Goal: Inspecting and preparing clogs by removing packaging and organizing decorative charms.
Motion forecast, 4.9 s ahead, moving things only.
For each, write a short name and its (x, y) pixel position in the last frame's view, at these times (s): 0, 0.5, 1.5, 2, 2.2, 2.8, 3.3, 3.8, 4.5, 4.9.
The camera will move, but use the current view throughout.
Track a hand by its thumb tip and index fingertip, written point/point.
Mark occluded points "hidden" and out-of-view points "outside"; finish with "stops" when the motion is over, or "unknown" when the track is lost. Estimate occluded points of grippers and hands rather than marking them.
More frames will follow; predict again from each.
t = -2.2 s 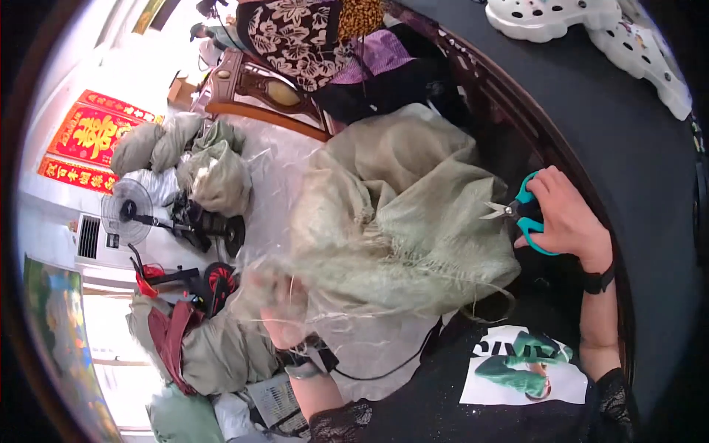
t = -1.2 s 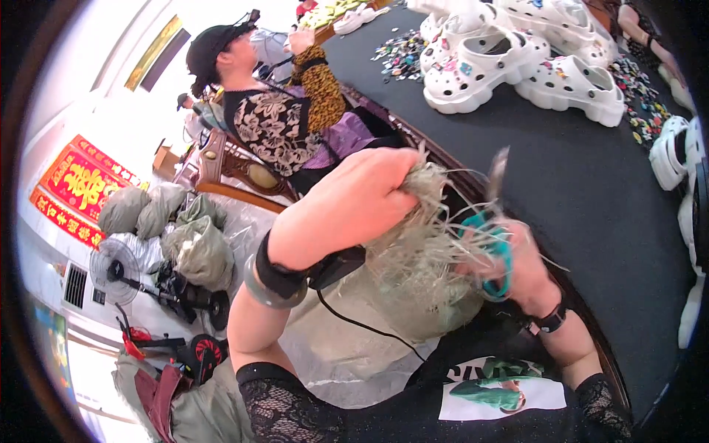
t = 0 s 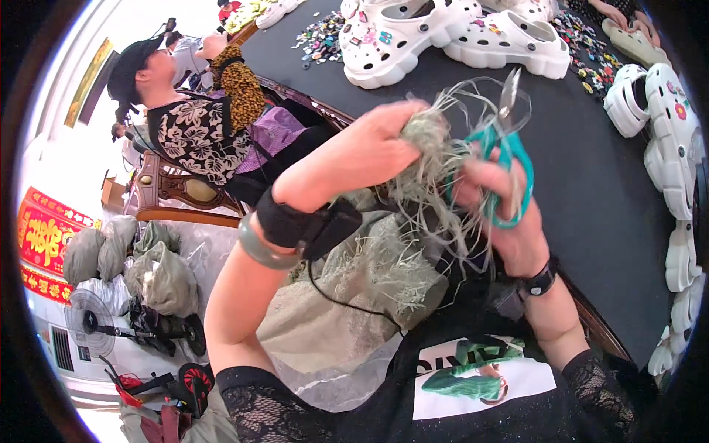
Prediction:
teal-handled scissors: (504, 150) (515, 138) (403, 258) (439, 237) (487, 258) (580, 251) (575, 251) (469, 301) (394, 248) (423, 239)
bundle of frayed sack fibers: (438, 155) (413, 135) (462, 162) (462, 121) (401, 127) (382, 247) (393, 212) (433, 106) (483, 146) (474, 100)
large green woven sack: (349, 293) (358, 292) (330, 302) (333, 297) (344, 284) (343, 292) (349, 285) (335, 289) (320, 311) (323, 301)
left hand: (430, 155)/(446, 137) (404, 137)/(405, 159) (412, 177)/(408, 164) (403, 141)/(412, 137) (375, 147)/(382, 147) (355, 239)/(397, 208) (372, 218)/(401, 208) (423, 136)/(442, 119) (445, 143)/(482, 136) (420, 111)/(446, 101)
right hand: (481, 170)/(476, 155) (487, 141)/(492, 135) (396, 284)/(419, 246) (428, 273)/(450, 243) (472, 296)/(496, 246) (550, 291)/(579, 232) (533, 309)/(570, 240) (463, 346)/(483, 280) (385, 284)/(415, 236) (415, 261)/(442, 242)

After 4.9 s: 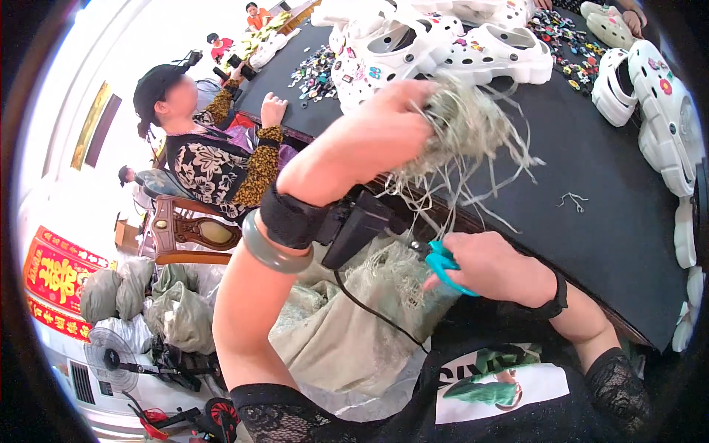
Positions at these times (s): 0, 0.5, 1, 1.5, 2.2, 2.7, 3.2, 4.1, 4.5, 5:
teal-handled scissors: (436, 258) (497, 298) (465, 270) (452, 272) (490, 266) (499, 257) (626, 219) stops
bundle of frayed sack fibers: (465, 124) (395, 95) (404, 80) (418, 65) (440, 48) (403, 35) (482, 169) (491, 277) (474, 277) (454, 278)
large green woven sack: (349, 327) (354, 314) (354, 313) (358, 317) (369, 314) (344, 291) stops
left hand: (418, 142)/(441, 128) (364, 92)/(397, 89) (402, 83)/(400, 89) (418, 75)/(412, 86) (444, 59)/(452, 75) (404, 32)/(411, 44) (479, 171)/(490, 143) (505, 278)/(510, 244) (438, 290)/(447, 259) (468, 277)/(474, 258)
right hand: (431, 279)/(454, 258) (491, 339)/(504, 291) (460, 302)/(483, 267) (448, 302)/(474, 270) (482, 306)/(507, 257) (500, 288)/(523, 256) (632, 233)/(640, 210) (504, 285)/(490, 263) (504, 270)/(483, 262) (466, 275)/(448, 271)

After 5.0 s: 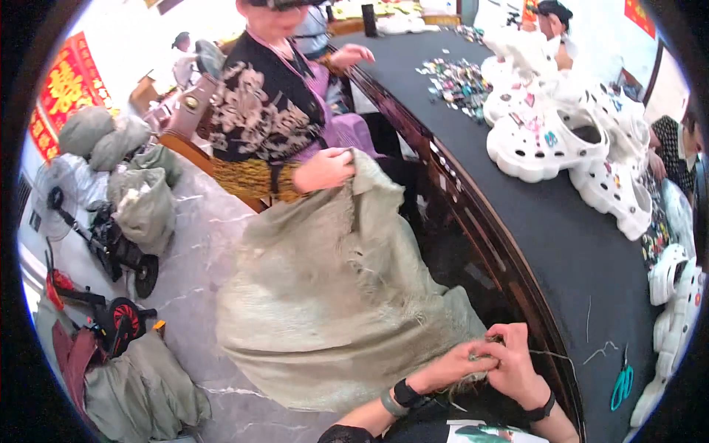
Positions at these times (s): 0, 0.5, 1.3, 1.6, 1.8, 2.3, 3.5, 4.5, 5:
bundle of frayed sack fibers: (479, 360) (482, 332) hidden hidden hidden hidden hidden hidden hidden
large green woven sack: (332, 299) (332, 299) (332, 299) (332, 299) (332, 299) (332, 299) (336, 297) (338, 278) (357, 276)
left hand: (494, 367)/(501, 350) (492, 329)/(494, 321) (474, 278)/(472, 279) (489, 279)/(487, 280) (510, 290)/(510, 290) (518, 295)/(520, 290) (368, 394)/(351, 392) (459, 396)/(447, 354) (439, 395)/(443, 360)
right hand: (492, 363)/(483, 354) (491, 364)/(501, 329) (578, 394)/(584, 387) (577, 399)/(582, 393) (585, 395)/(590, 389) (582, 387)/(584, 383) (554, 397)/(565, 391) (546, 397)/(557, 392) (544, 398)/(556, 394)

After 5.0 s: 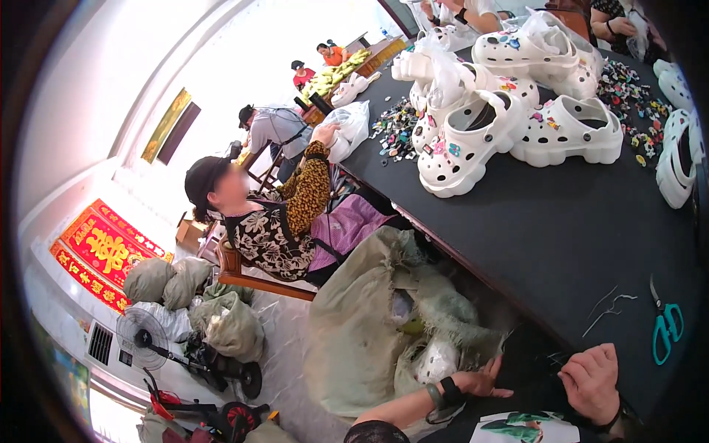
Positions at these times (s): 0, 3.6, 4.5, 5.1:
teal-handled scissors: (665, 324) (676, 271) (629, 240) (628, 242)
left hand: (502, 395)/(502, 362) (483, 340)/(482, 334) (581, 322)/(593, 301) (605, 287)/(615, 265)
right hand: (564, 378)/(568, 373) (660, 308)/(669, 286) (629, 286)/(631, 263) (639, 270)/(636, 269)

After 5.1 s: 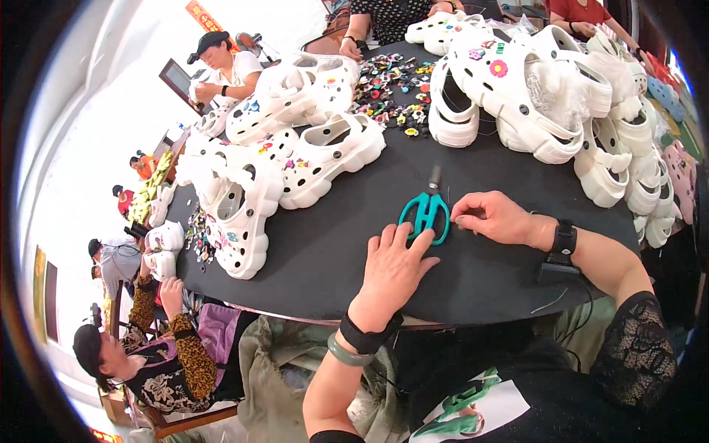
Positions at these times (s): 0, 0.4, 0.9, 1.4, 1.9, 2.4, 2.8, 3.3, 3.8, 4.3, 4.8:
teal-handled scissors: (428, 210) (336, 238) (304, 240) stops
large green woven sack: (294, 377) (294, 377) (294, 377) (294, 377) (296, 409) (301, 418) (303, 412) (303, 412) (303, 412) (303, 412) (302, 406)
pair of white clogs with charms: hidden hidden hidden hidden hidden (320, 415) (320, 415) (322, 416) (313, 422) (338, 392) (340, 406)
clear plastic shoe bag: hidden hidden hidden hidden hidden (320, 415) (320, 415) (323, 422) (312, 424) (338, 392) (340, 406)
left hand: (432, 259)/(428, 236) (334, 274)/(328, 263) (327, 358)/(323, 360) (376, 398)/(338, 390) (344, 405)/(340, 405) (319, 432)/(292, 432) (347, 415)/(328, 417) (323, 434)/(331, 439) (291, 436)/(301, 431) (376, 396)/(368, 389) (318, 429)/(314, 433)
right hand: (457, 222)/(455, 223) (455, 224)/(453, 224) (461, 210)/(459, 200) (470, 287)/(476, 286) (481, 281)/(485, 285) (481, 273)/(483, 277) (480, 276)/(484, 280) (479, 275)/(484, 280) (478, 277)/(481, 282) (475, 277)/(481, 281) (478, 265)/(484, 270)

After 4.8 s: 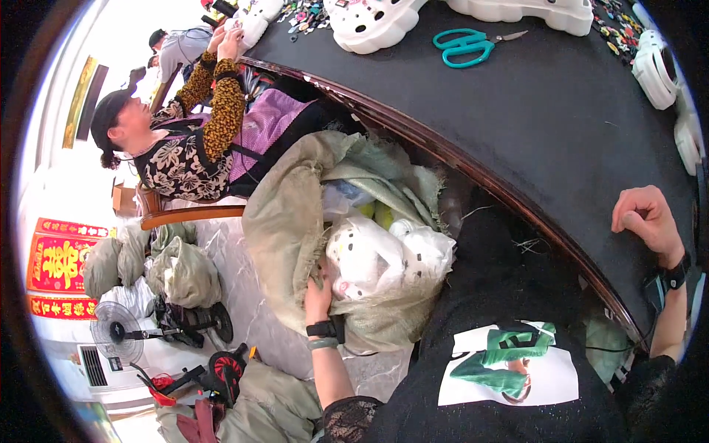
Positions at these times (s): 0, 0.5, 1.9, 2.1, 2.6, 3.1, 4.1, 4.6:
large green woven sack: (332, 238) (351, 283) stops
pair of white clogs with charms: (361, 257) (361, 257) (607, 122) (602, 120) (613, 170) (620, 170) (600, 202) (630, 210)
clear plastic shoe bag: (361, 257) (361, 257) (599, 132) (592, 133) (600, 166) (606, 165) (592, 203) (545, 156)
left hand: (324, 270)/(316, 271) (349, 218)/(346, 221) (562, 92)/(569, 69) (531, 187)/(502, 92) (588, 320)/(604, 292) (538, 83)/(515, 58) (567, 127)/(574, 109) (468, 24)/(475, 41)
right hand: (622, 218)/(622, 227) (605, 227)/(599, 235) (681, 145)/(657, 130) (688, 136)/(666, 118) (631, 311)/(638, 309) (653, 278)/(681, 233) (659, 280)/(667, 256) (687, 290)/(695, 267)

